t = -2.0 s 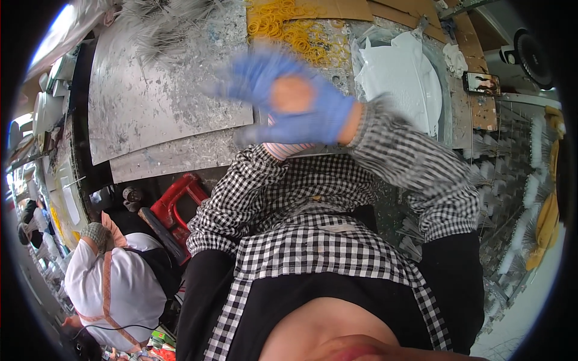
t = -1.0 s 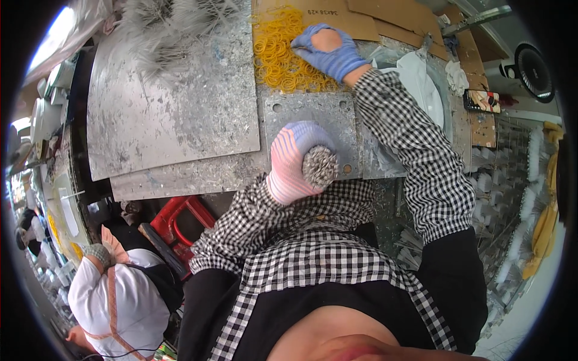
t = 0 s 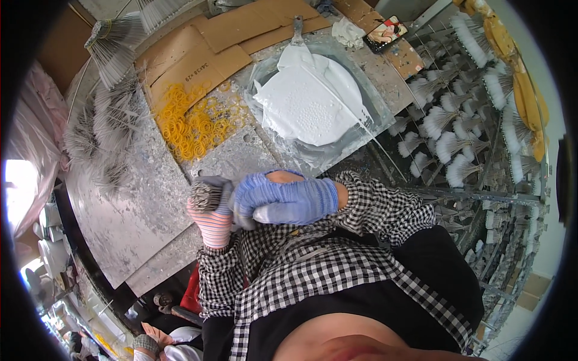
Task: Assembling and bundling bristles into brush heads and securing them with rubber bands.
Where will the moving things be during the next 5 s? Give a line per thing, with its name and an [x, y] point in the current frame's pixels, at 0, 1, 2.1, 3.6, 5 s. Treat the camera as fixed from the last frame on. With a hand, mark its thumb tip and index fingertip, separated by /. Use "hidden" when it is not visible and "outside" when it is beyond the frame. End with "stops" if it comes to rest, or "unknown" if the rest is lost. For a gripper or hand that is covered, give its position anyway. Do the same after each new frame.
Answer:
bundle of grey bristles: [206, 197] [290, 212] hidden hidden hidden
left hand: [226, 187]/[216, 184] [284, 213]/[279, 201] [272, 175]/[265, 153] [331, 136]/[316, 122] [305, 105]/[291, 90]
right hand: [257, 211]/[246, 214] [244, 193]/[232, 173] [239, 227]/[215, 187] [268, 176]/[259, 148] [299, 118]/[304, 98]

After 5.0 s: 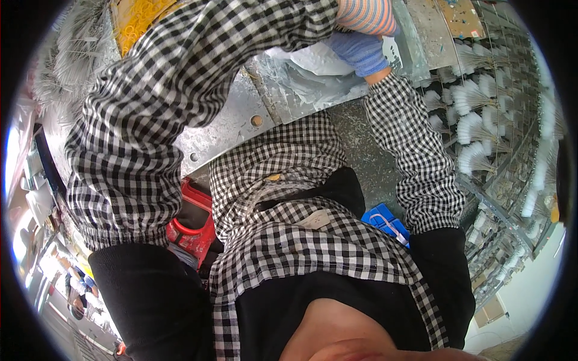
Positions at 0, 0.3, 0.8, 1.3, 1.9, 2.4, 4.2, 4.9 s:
bundle of grey bristles: hidden hidden hidden hidden hidden hidden [239, 119] [264, 111]
left hand: [315, 12]/outside [384, 20]/[358, 8] [386, 19]/[365, 9] [386, 22]/[364, 11] [387, 21]/[365, 12] [395, 35]/[373, 17] [223, 116]/[245, 93] [285, 129]/[275, 102]
right hand: [305, 29]/[317, 7] [306, 28]/[319, 3] [313, 28]/[322, 11] [313, 24]/[319, 7] [310, 27]/[316, 10] [305, 32]/[314, 3] [292, 172]/[285, 162] [299, 148]/[297, 139]

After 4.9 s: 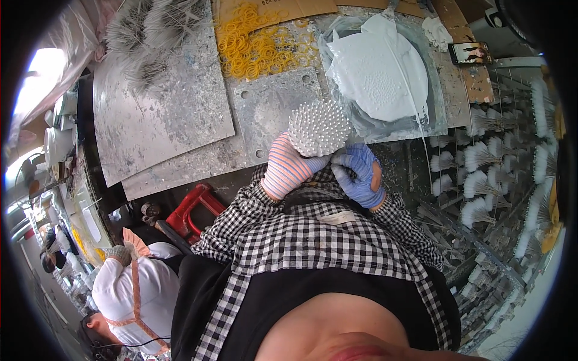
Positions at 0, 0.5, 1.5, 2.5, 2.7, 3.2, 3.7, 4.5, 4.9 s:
bundle of grey bristles: [318, 130] [315, 125] [332, 58] [344, 70] [355, 65] [364, 61] [383, 72] [354, 67] [353, 67]
left hand: [331, 149]/[328, 126] [329, 153]/[320, 127] [355, 50]/[343, 21] [373, 32]/[370, 31] [381, 27]/[378, 21] [403, 42]/[395, 21] [382, 76]/[402, 60] [398, 61]/[399, 29] [397, 54]/[395, 27]
right hand: [337, 167]/[338, 159] [334, 169]/[333, 162] [435, 119]/[439, 104] [351, 85]/[364, 71] [358, 82]/[369, 67] [372, 72]/[383, 59] [361, 76]/[368, 56] [371, 73]/[376, 62] [371, 74]/[382, 65]

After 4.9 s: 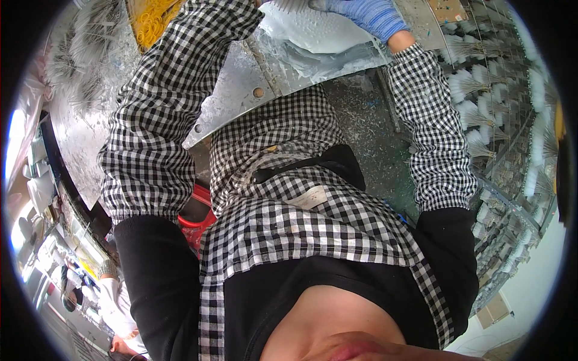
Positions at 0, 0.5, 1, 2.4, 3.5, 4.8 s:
bundle of grey bristles: [291, 4] [294, 2] [217, 50] [243, 85] [247, 91] [231, 56]
yellow rubber band: hidden hidden hidden hidden [215, 55] [199, 29]
left hand: outside outside [217, 48]/[237, 35] [235, 88]/[250, 72] [245, 74]/[238, 37] [234, 52]/[218, 10]
right hand: [316, 6]/outside outside [370, 69]/[373, 65] [321, 105]/[326, 101] [286, 90]/[285, 64] [297, 84]/[300, 70]

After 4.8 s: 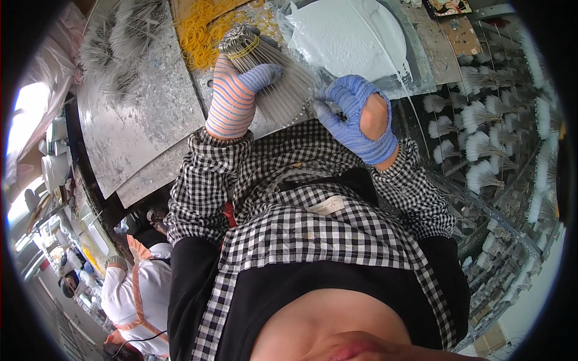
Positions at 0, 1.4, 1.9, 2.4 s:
bundle of grey bristles: [269, 77] [271, 105] [269, 102] [271, 98]
yellow rubber band: [244, 49] hidden [234, 85] [236, 68]
left hand: [273, 74]/[260, 34] [265, 116]/[267, 99] [224, 83]/[262, 74] [259, 80]/[260, 58]
right hand: [322, 107]/[326, 96] [439, 102]/[442, 95] [378, 81]/[377, 71] [329, 99]/[328, 84]

